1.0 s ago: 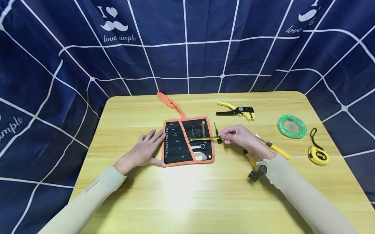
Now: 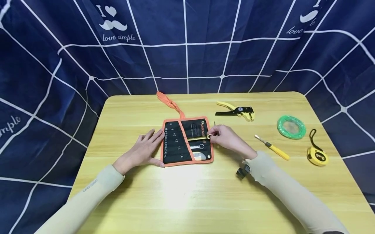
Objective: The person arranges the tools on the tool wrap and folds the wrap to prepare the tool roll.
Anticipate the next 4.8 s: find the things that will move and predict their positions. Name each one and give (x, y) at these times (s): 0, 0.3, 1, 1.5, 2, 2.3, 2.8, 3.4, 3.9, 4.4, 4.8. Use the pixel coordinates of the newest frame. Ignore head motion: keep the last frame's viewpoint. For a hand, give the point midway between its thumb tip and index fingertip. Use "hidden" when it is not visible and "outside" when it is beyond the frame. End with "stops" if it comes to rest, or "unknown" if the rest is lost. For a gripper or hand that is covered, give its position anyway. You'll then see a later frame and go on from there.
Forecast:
yellow-handled screwdriver: (244, 160) (244, 160) (244, 160) (244, 160) (244, 160) (244, 160) (244, 160) (244, 160) (241, 158) (242, 152) (239, 142)
right hand: (215, 137) (209, 139) (206, 139) (209, 134) (225, 134) (240, 136) (262, 149) (264, 164) (261, 167) (264, 162) (264, 153)

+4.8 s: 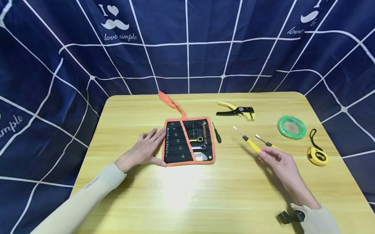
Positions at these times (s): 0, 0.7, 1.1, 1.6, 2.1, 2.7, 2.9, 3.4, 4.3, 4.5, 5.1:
yellow-handled screwdriver: (248, 141) (232, 140) (222, 133) (209, 130) (202, 132) (198, 133) (197, 132) (195, 133) (192, 134) stops
right hand: (265, 153) (254, 137) (241, 131) (227, 128) (220, 130) (213, 132) (211, 132) (209, 131) (204, 133) stops

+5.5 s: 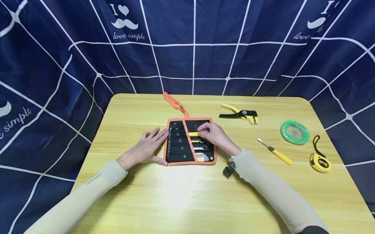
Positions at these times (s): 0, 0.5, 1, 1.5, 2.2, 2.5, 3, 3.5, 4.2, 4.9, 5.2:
yellow-handled screwdriver: (275, 151) (275, 151) (275, 151) (275, 151) (275, 151) (275, 151) (276, 151) (276, 151) (270, 148) (259, 134) (253, 129)
right hand: (203, 133) (212, 129) (231, 127) (262, 133) (292, 145) (297, 153) (293, 159) (290, 161) (291, 154) (280, 141) (273, 134)

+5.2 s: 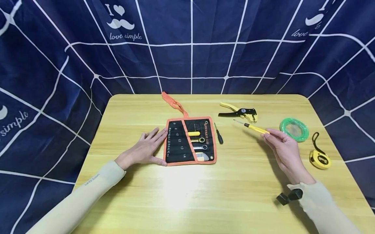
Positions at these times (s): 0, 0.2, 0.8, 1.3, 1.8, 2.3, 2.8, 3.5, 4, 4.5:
yellow-handled screwdriver: (252, 127) (247, 125) (233, 118) (223, 117) (215, 122) (207, 125) (202, 127) (197, 127) (195, 128) (193, 128)
right hand: (272, 133) (266, 129) (253, 119) (243, 118) (234, 121) (225, 123) (220, 124) (212, 125) (208, 126) (205, 126)

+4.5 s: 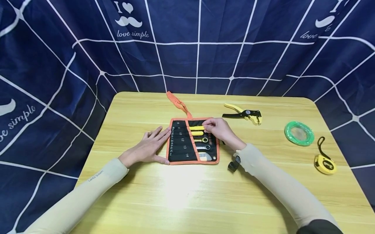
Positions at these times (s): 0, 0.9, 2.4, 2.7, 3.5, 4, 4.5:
small black screwdriver: (224, 142) (224, 142) (224, 142) (224, 142) (224, 142) (224, 142) (220, 131)
right hand: (209, 126) (208, 127) (205, 126) (207, 126) (210, 124) (223, 124) (230, 135)

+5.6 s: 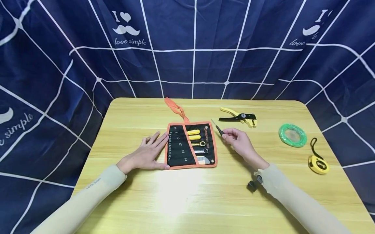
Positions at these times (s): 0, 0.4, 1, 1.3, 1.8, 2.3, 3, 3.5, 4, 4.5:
small black screwdriver: (218, 128) (210, 126) (199, 128) (196, 128) (194, 128) (192, 128) stops
right hand: (229, 135) (221, 129) (212, 128) (209, 127) (205, 126) (203, 126) (200, 127) (196, 127) (206, 126) (222, 149)

